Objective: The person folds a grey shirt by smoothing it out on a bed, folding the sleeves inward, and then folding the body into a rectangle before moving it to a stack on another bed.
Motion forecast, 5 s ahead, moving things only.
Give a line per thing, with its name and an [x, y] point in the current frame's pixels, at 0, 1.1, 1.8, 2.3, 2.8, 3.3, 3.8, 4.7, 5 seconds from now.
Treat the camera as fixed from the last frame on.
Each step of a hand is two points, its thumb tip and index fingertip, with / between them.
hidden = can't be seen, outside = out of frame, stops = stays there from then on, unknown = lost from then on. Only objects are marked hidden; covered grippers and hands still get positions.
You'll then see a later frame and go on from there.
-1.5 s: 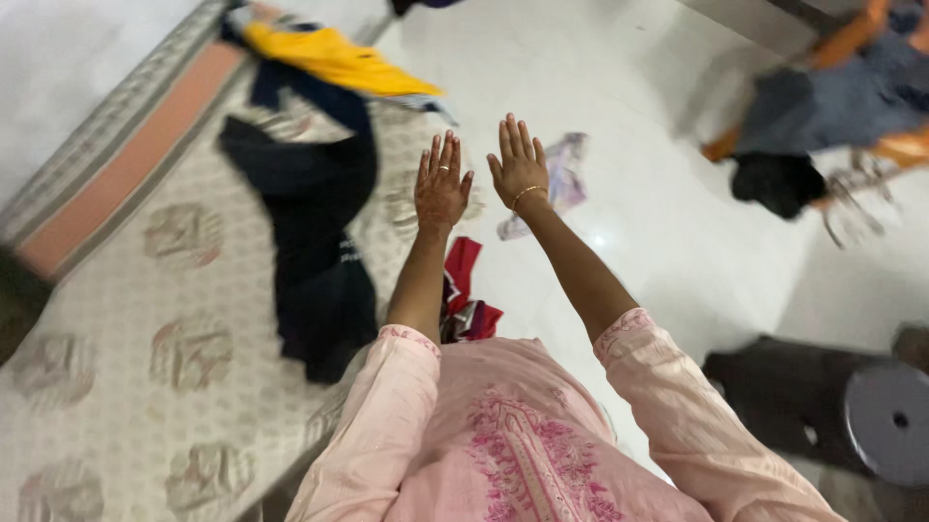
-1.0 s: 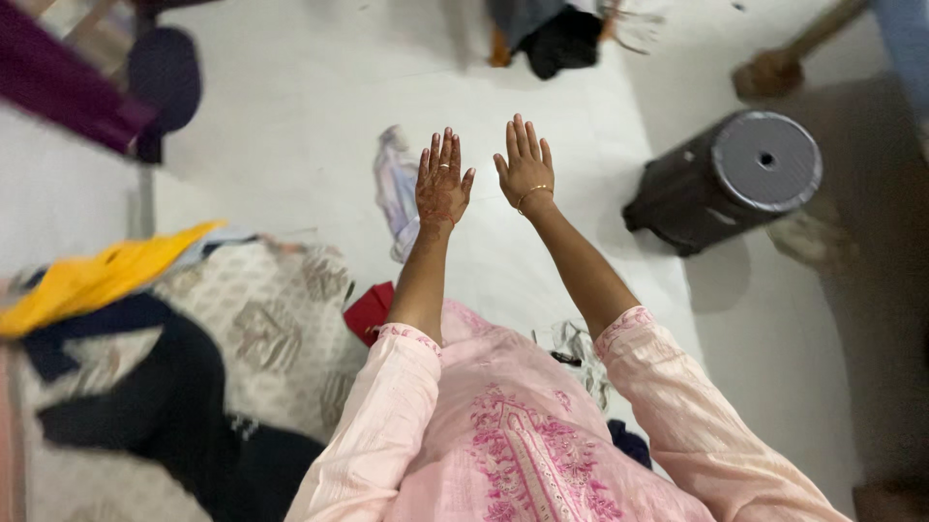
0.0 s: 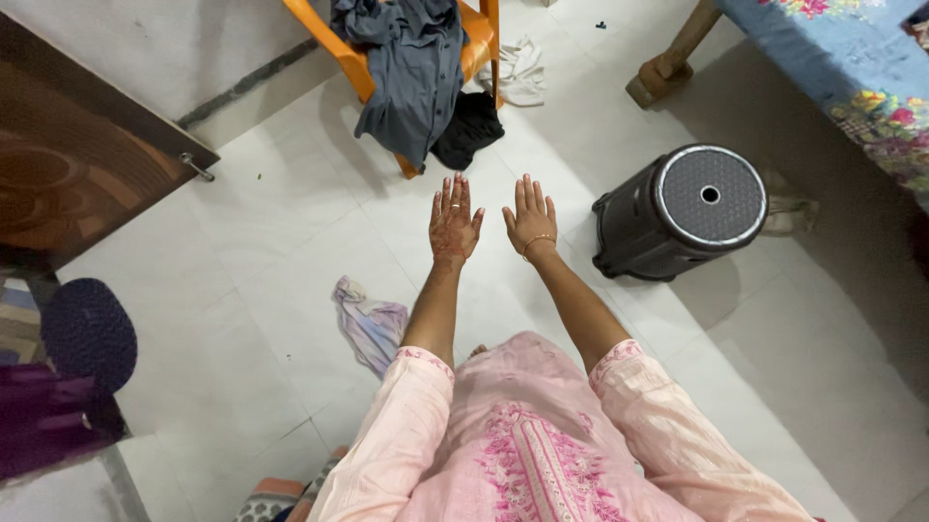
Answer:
grey button-up shirt: [408, 70] [408, 70] [408, 70] [408, 70] [412, 68] [411, 50] [416, 25] outside outside
left hand: [483, 209]/[464, 178] [438, 29]/[415, 7] [400, 16]/[378, 5] [387, 54]/[372, 40] [398, 73]/[390, 71] outside outside outside outside
right hand: [505, 210]/[520, 181] [475, 31]/[481, 4] [446, 18]/outside [455, 36]/[430, 20] [440, 52]/[433, 43] outside outside outside outside

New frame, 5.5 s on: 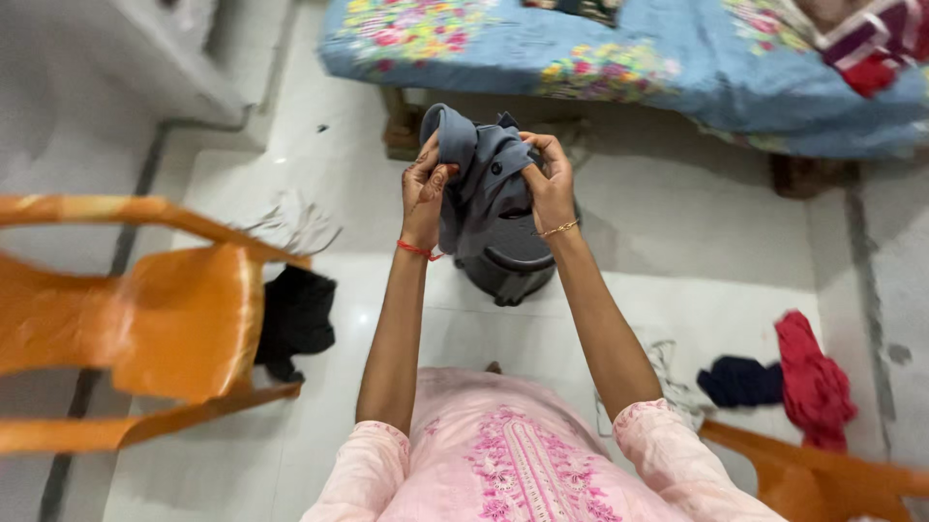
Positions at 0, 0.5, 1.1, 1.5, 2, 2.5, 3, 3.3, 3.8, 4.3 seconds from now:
grey button-up shirt: [479, 174] [699, 165] [873, 18] outside outside outside outside outside outside outside
left hand: [448, 164]/[455, 139] [677, 135]/[687, 129] outside outside outside outside outside outside outside outside
right hand: [518, 157]/[524, 145] [752, 157]/[763, 146] [914, 25]/outside outside outside unknown

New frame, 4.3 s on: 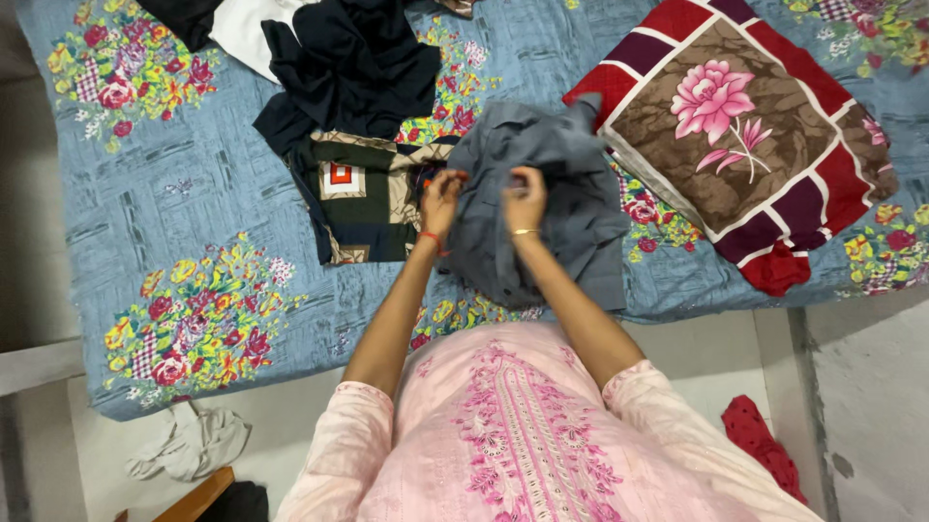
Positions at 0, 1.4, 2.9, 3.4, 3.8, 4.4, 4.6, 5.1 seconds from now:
grey button-up shirt: [537, 200] [486, 200] [446, 111] [451, 180] [452, 182] [447, 191] [449, 206] [453, 204]
left hand: [455, 180]/[461, 177] [376, 191]/[389, 199] [239, 165]/[241, 145] [339, 245]/[305, 233] [423, 245]/[421, 234] [262, 266]/[269, 255] [265, 270]/[269, 267] [378, 258]/[365, 223]
right hand: [509, 190]/[513, 174] [545, 249]/[603, 250] [578, 145]/[618, 106] [560, 229]/[589, 217] [565, 203]/[559, 201] [596, 254]/[595, 242] [599, 268]/[611, 268] [560, 237]/[582, 218]

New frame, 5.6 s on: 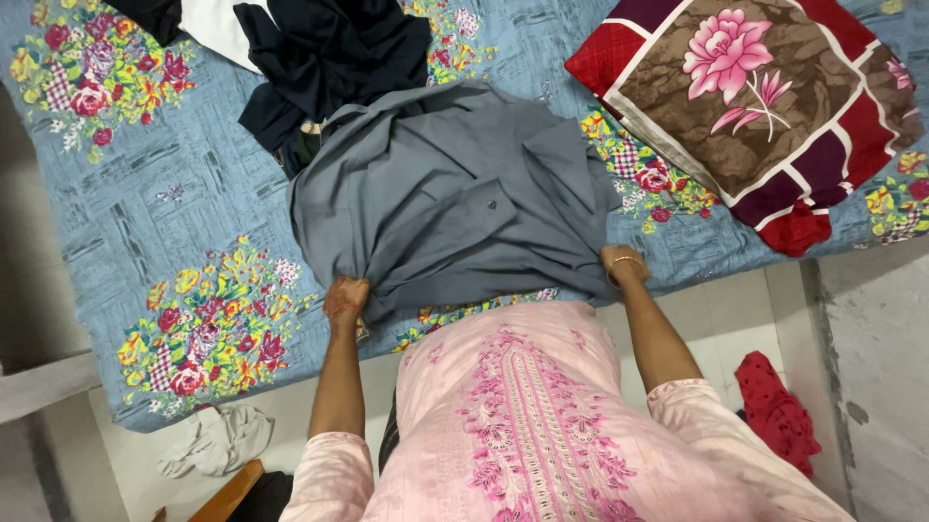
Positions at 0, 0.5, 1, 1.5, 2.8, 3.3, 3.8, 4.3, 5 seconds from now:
grey button-up shirt: [453, 200] [452, 196] [454, 190] [458, 197] [457, 160] [460, 172] [458, 182] [457, 185] [461, 164]
left hand: [362, 283]/[356, 277] [386, 187]/[381, 180] [435, 107]/[427, 62] [406, 93]/[401, 89] [335, 131]/[317, 104] [407, 244]/[402, 214] [449, 294]/[448, 270] [425, 316]/[415, 290] [365, 250]/[359, 237]
right hand: [610, 245]/[618, 254] [577, 186]/[588, 150] [532, 143]/[540, 128] [563, 149]/[581, 124] [591, 96]/[589, 76] [595, 235]/[603, 209] [567, 298]/[570, 270] [606, 281]/[599, 267] [625, 226]/[623, 210]

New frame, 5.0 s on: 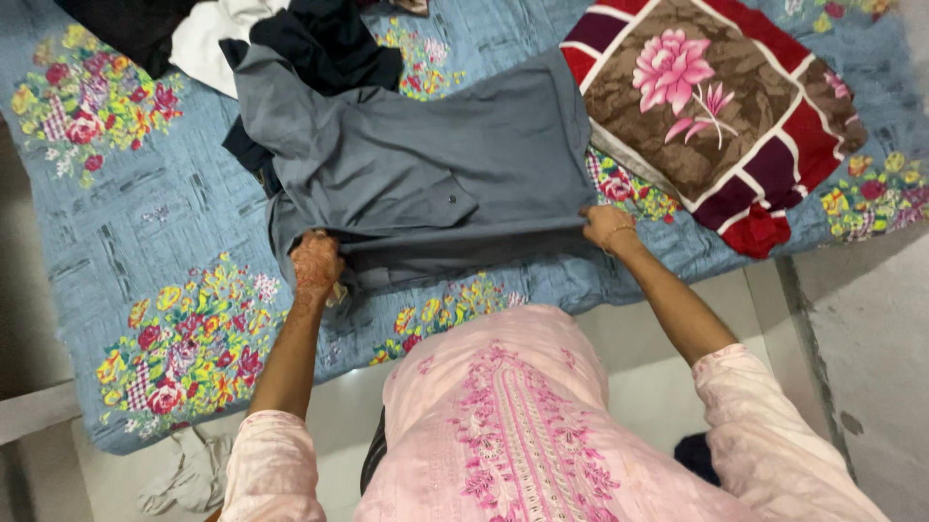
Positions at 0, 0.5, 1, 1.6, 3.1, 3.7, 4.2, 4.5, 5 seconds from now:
grey button-up shirt: [428, 174] [408, 123] [310, 36] [405, 163] [402, 194] [394, 201] stops
red and brown pillow with pink flower: [700, 110] [700, 110] [700, 110] [700, 110] [700, 110] [703, 103] [744, 50] [807, 10] outside
left hand: [338, 258]/[333, 246] [229, 98]/[216, 100] [17, 52]/[2, 43] [332, 308]/[343, 286] [537, 244]/[528, 232] [555, 198]/[552, 196] [562, 171]/[557, 164] [555, 169]/[550, 163] [580, 129]/[577, 121]
right hand: [587, 228]/[586, 215] [556, 4]/outside outside [599, 213]/[582, 186] [653, 167]/[643, 165] [689, 123]/[667, 132] outside outside outside

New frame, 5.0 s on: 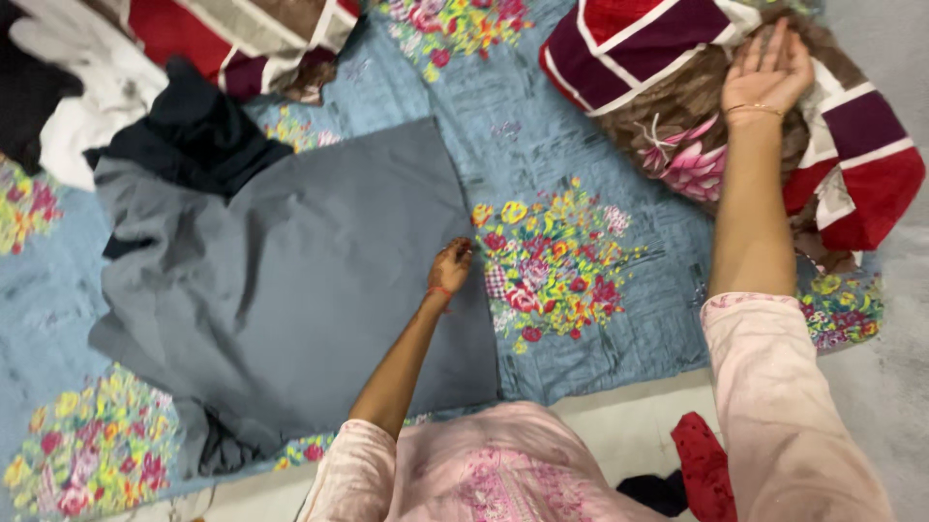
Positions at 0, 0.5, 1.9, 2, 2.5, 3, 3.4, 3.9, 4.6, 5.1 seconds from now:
grey button-up shirt: [298, 290] [298, 290] [307, 285] [308, 287] [299, 285] [297, 280] [300, 274] [300, 278] [312, 284] [321, 281]
red and brown pillow with pink flower: [733, 116] [754, 93] [782, 125] stops
left hand: [472, 250]/[471, 237] [656, 113]/[661, 62] [423, 179]/[428, 178] [422, 174]/[427, 173] [408, 131]/[414, 111] [414, 132]/[421, 110] [441, 207]/[442, 178] [457, 336]/[462, 306] [429, 400]/[429, 366] [410, 429]/[407, 398]
right hand: [807, 29]/[800, 12] [836, 21]/[823, 2] [455, 216]/[460, 205] [450, 217]/[454, 202] [448, 225]/[459, 225] [468, 252]/[485, 258] [476, 263]/[489, 261] [478, 268]/[486, 264] [476, 369]/[485, 342] [481, 399]/[493, 393]

